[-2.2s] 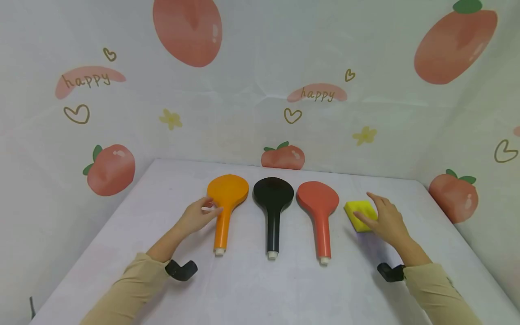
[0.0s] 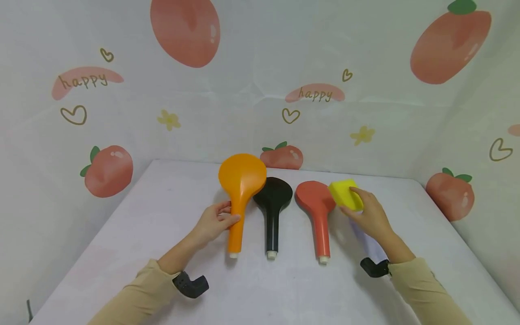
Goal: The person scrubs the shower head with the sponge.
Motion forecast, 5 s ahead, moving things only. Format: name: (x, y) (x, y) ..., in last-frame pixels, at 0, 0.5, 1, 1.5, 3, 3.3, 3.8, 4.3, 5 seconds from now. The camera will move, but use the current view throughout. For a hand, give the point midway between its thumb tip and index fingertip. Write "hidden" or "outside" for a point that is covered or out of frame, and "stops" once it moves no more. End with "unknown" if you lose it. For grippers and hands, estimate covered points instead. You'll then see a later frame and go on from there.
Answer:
orange shower head: (241, 190) (262, 198) (273, 203) (271, 205) (276, 206) (279, 207) (283, 211) stops
yellow sponge: (346, 195) (305, 189) (280, 204) (300, 188) (311, 172) (302, 173) (296, 170) (279, 182) (268, 204)
left hand: (233, 211) (254, 221) (265, 228) (264, 229) (267, 232) (270, 235) (273, 237) stops
right hand: (347, 199) (303, 198) (279, 219) (297, 200) (308, 186) (302, 185) (297, 183) (282, 194) (273, 215)

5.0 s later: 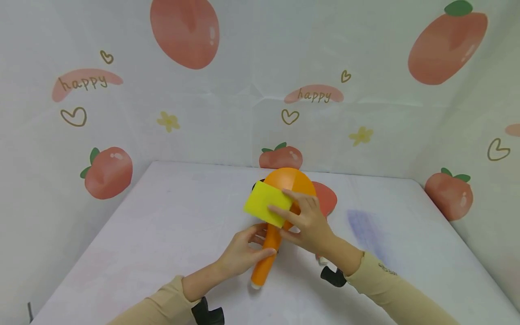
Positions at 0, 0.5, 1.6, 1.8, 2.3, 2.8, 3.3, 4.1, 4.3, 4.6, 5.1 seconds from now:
orange shower head: (283, 212) (280, 211) (274, 205) (273, 204) (273, 202) (271, 198) (269, 195) (269, 192) (273, 192) (271, 191) (275, 193)
yellow sponge: (268, 204) (277, 201) (289, 204) (306, 184) (304, 183) (305, 189) (311, 183) (318, 175) (316, 168) (319, 169) (317, 163)
left hand: (272, 240) (271, 238) (266, 231) (267, 232) (266, 233) (263, 229) (260, 225) (257, 221) (257, 220) (253, 218) (252, 219)
right hand: (273, 215) (281, 215) (297, 218) (308, 202) (309, 200) (311, 204) (316, 197) (323, 184) (322, 177) (323, 178) (324, 170)

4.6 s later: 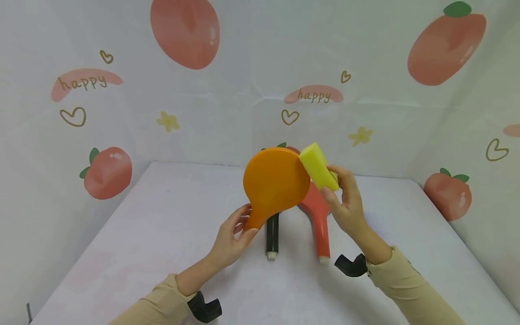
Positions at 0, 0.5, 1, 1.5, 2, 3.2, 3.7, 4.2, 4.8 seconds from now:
orange shower head: (271, 191) (275, 193) (281, 199) (282, 200) (282, 204) (282, 208) (289, 202) (278, 197) (271, 194)
yellow sponge: (319, 169) (318, 163) (312, 163) (311, 167) (309, 171) (279, 193) (269, 205) (282, 203) (305, 191)
left hand: (253, 218) (252, 220) (255, 220) (255, 220) (255, 220) (258, 223) (261, 228) (260, 221) (262, 219)
right hand: (324, 178) (325, 170) (322, 172) (314, 178) (307, 182) (275, 208) (268, 219) (283, 220) (308, 207)

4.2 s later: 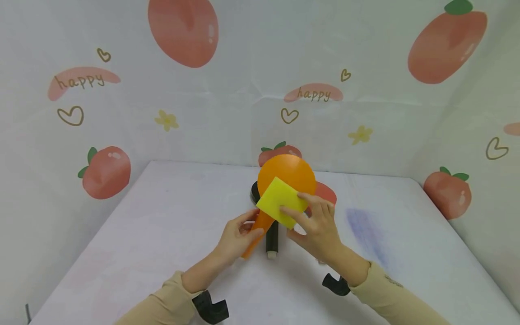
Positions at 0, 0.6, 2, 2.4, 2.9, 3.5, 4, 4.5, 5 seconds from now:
orange shower head: (278, 197) (270, 193) (283, 213) (282, 213) (282, 213) (280, 211) (278, 210) (275, 209) (273, 205)
yellow sponge: (282, 202) (305, 191) (276, 198) (303, 175) (282, 190) (278, 198) (303, 182) (298, 193) (294, 201)
left hand: (259, 221) (261, 219) (276, 239) (276, 241) (274, 239) (274, 238) (271, 238) (269, 237) (268, 232)
right hand: (283, 220) (307, 207) (278, 214) (298, 191) (282, 206) (280, 213) (302, 197) (299, 205) (295, 214)

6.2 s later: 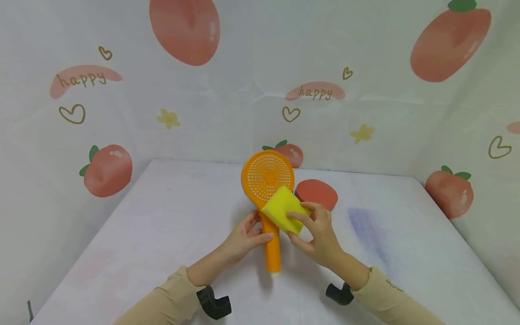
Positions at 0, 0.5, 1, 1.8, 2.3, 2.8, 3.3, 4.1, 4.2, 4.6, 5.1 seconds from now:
orange shower head: (268, 196) (267, 198) (266, 198) (267, 196) (267, 198) (265, 197) (261, 194) (258, 191) (261, 192) (253, 189) (256, 191)
yellow sponge: (285, 210) (283, 215) (284, 214) (279, 237) (278, 226) (288, 218) (282, 245) (276, 248) (275, 237) (277, 257) (285, 218)
left hand: (269, 222) (269, 220) (258, 203) (254, 201) (255, 202) (252, 202) (249, 199) (247, 198) (249, 198) (242, 195) (244, 199)
right hand: (286, 226) (286, 232) (287, 231) (284, 248) (283, 240) (292, 232) (289, 255) (282, 259) (280, 252) (284, 265) (292, 234)

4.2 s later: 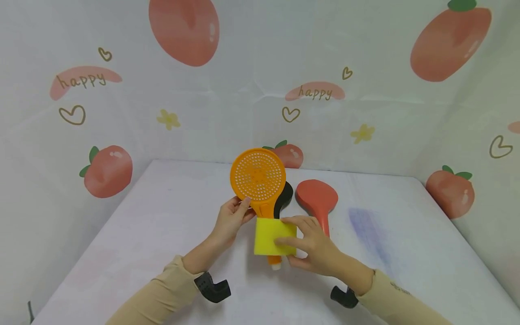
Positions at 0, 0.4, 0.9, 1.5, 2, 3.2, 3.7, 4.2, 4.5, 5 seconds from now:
yellow sponge: (275, 237) (277, 258) (285, 219) (286, 238) (283, 225) (286, 224) (282, 227) (282, 229) (285, 224) (281, 226)
left hand: (248, 199) (242, 196) (244, 199) (242, 198) (247, 199) (248, 200) (261, 205) stops
right hand: (280, 252) (284, 266) (292, 235) (295, 249) (291, 241) (290, 237) (288, 241) (284, 242) (288, 239) (283, 239)

